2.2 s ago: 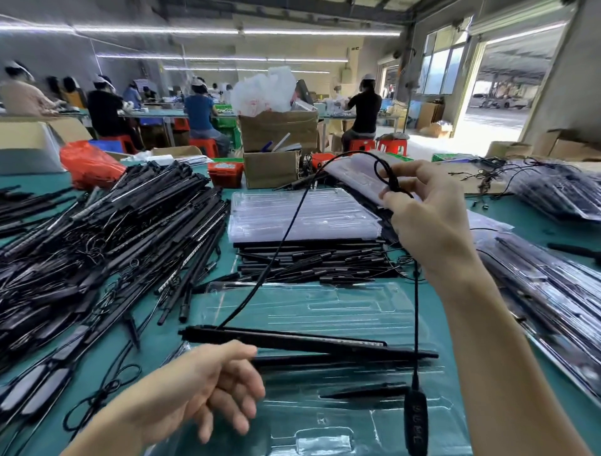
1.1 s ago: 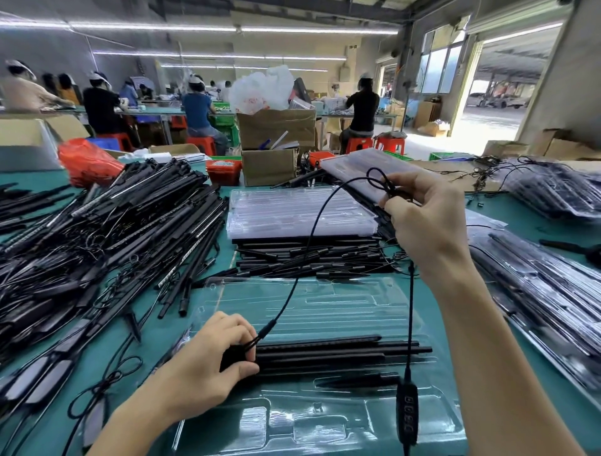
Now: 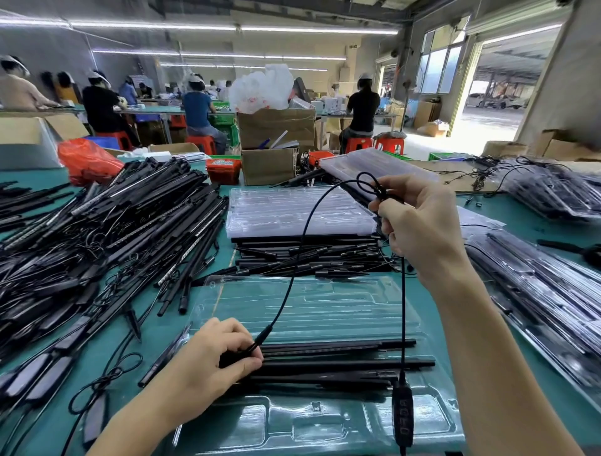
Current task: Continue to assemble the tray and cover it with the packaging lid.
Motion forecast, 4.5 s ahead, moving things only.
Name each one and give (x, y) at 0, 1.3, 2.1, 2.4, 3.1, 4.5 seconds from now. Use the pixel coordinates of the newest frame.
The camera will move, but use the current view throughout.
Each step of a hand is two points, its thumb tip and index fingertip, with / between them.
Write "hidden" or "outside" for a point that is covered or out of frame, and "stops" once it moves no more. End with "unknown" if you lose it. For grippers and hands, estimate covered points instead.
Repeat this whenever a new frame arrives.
black cable with inline controller: (382, 194) (375, 200) (370, 199) (371, 201) (373, 201) (361, 185)
left hand: (262, 364)/(259, 368) (265, 364)/(272, 342) (270, 358)/(284, 320) (272, 346)/(289, 315) (267, 377)/(290, 327) (345, 379)/(350, 369)
right hand: (379, 202)/(369, 182) (376, 209)/(363, 188) (367, 215)/(356, 192) (371, 218)/(360, 194) (372, 217)/(360, 195) (360, 198)/(353, 179)

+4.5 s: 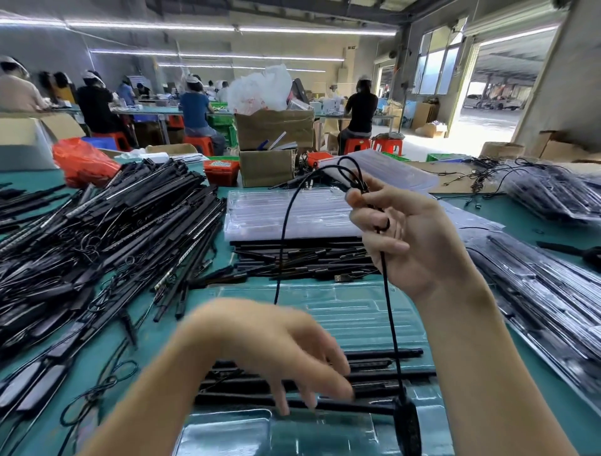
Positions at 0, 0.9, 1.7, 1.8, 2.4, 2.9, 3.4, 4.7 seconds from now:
black cable with inline controller: (362, 188) (379, 222) (376, 269) (376, 269) (385, 282) (385, 281) (385, 280) (415, 261)
left hand: (346, 389)/(351, 377) (335, 318)/(319, 304) (320, 356)/(325, 336) (322, 354)/(328, 330) (334, 435)/(336, 416) (325, 436)/(331, 425) (325, 427)/(342, 420) (263, 322)/(249, 285)
right hand: (361, 202)/(354, 182) (377, 221)/(370, 207) (372, 273)/(371, 271) (373, 270)/(372, 269) (377, 286)/(379, 289) (380, 283)/(381, 287) (379, 283)/(380, 288) (405, 262)/(414, 268)

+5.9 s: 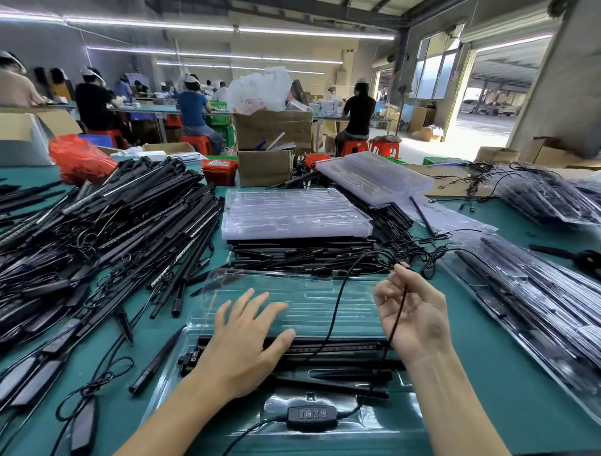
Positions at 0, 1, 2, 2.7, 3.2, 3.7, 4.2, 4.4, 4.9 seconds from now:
black cable with inline controller: (399, 267) (338, 289) (335, 279) (398, 288) (426, 289) (431, 287) (422, 287) (416, 290) (404, 294)
left hand: (290, 327)/(289, 300) (334, 290)/(332, 286) (323, 282)/(320, 274) (268, 330)/(256, 296) (269, 328)/(257, 295) (274, 323)/(267, 293) (323, 429)/(340, 398) (314, 424)/(330, 416) (323, 428)/(322, 434)
right hand: (392, 267)/(402, 273) (345, 287)/(348, 288) (342, 284)/(340, 284) (393, 271)/(387, 273) (414, 277)/(413, 263) (411, 276)/(407, 256) (402, 277)/(397, 258) (396, 283)/(388, 263) (384, 286)/(373, 271)

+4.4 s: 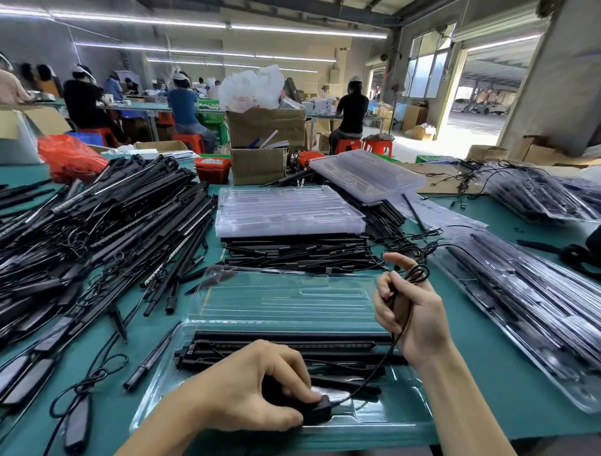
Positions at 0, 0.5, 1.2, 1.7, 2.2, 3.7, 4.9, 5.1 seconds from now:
black cable with inline controller: (407, 282) (395, 286) (394, 285) (393, 287) (392, 288) (370, 398) (366, 398) (371, 398)
left hand: (308, 413)/(323, 405) (317, 416)/(316, 422) (311, 404)/(313, 417) (321, 418)/(309, 416) (284, 334)/(283, 309) (287, 350)/(275, 296) stops
right hand: (388, 276)/(380, 257) (376, 279)/(365, 265) (377, 277)/(364, 266) (378, 279)/(366, 268) (385, 270)/(371, 275) (345, 394)/(381, 372) (363, 393)/(394, 390) (379, 402)/(398, 396)

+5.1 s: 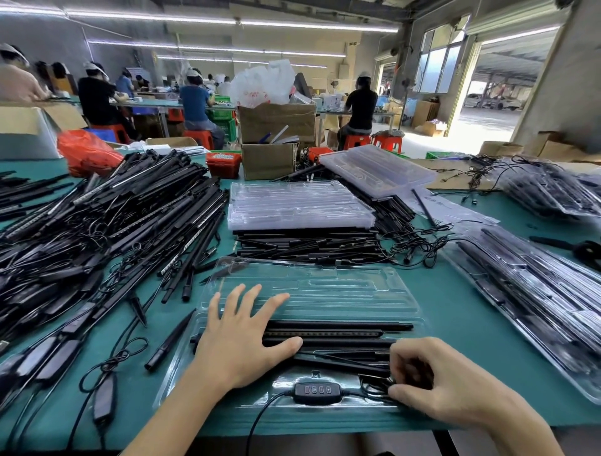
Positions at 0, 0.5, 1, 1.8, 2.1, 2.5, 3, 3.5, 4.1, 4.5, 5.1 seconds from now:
black cable with inline controller: (381, 386) (381, 388) (379, 388) (375, 385) (379, 387) (380, 388) (382, 386) (394, 380) (394, 380) (394, 380) (403, 370)
clear plastic clamshell tray with lid: (306, 341) (306, 341) (306, 341) (306, 341) (306, 341) (306, 341) (306, 341) (306, 341) (311, 334) (310, 323) (312, 321)
left hand: (298, 337)/(286, 288) (304, 345)/(287, 288) (307, 356)/(286, 287) (309, 353)/(289, 289) (309, 353)/(289, 290) (309, 353)/(289, 290) (308, 353)/(288, 290) (307, 353)/(288, 290) (310, 344)/(288, 281) (312, 332)/(298, 292) (389, 374)/(409, 366)
right hand: (390, 390)/(408, 385) (384, 395)/(395, 381) (383, 393)/(395, 386) (377, 384)/(406, 383) (381, 390)/(399, 383) (388, 395)/(400, 384) (393, 397)/(401, 393) (381, 351)/(388, 349) (395, 265)/(401, 280) (410, 256)/(409, 262) (410, 259)/(408, 266)

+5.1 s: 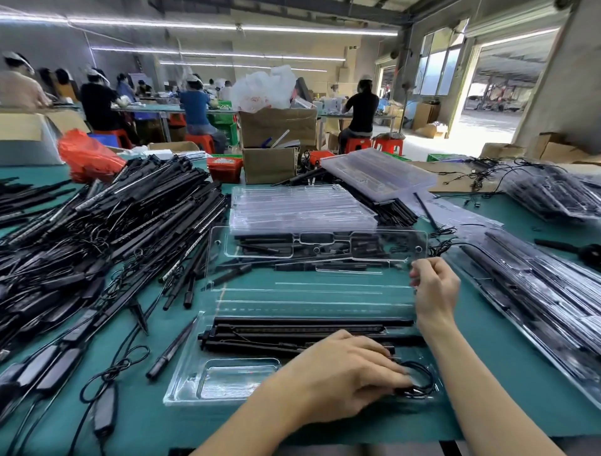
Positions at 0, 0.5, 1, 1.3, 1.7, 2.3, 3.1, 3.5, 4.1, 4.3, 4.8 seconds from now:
black cable with inline controller: (408, 378) (406, 377) (403, 377) (387, 336) stops
clear plastic clamshell tray with lid: (315, 327) (315, 340) (313, 355) (310, 355) (312, 341) (309, 329) stops
left hand: (394, 382)/(414, 373) (393, 383)/(406, 374) (383, 411)/(393, 383) (377, 380)/(353, 391) (335, 335)/(310, 288) (329, 325)/(313, 281) stops
right hand: (414, 263)/(412, 270) (413, 290)/(408, 305) (403, 334)/(399, 311) (400, 335)/(402, 311) (391, 315)/(440, 320) (417, 331)/(432, 341) (425, 334)/(433, 348) (428, 341)/(436, 350) (425, 335)/(431, 348) (425, 333)/(431, 344) (422, 330)/(429, 342)

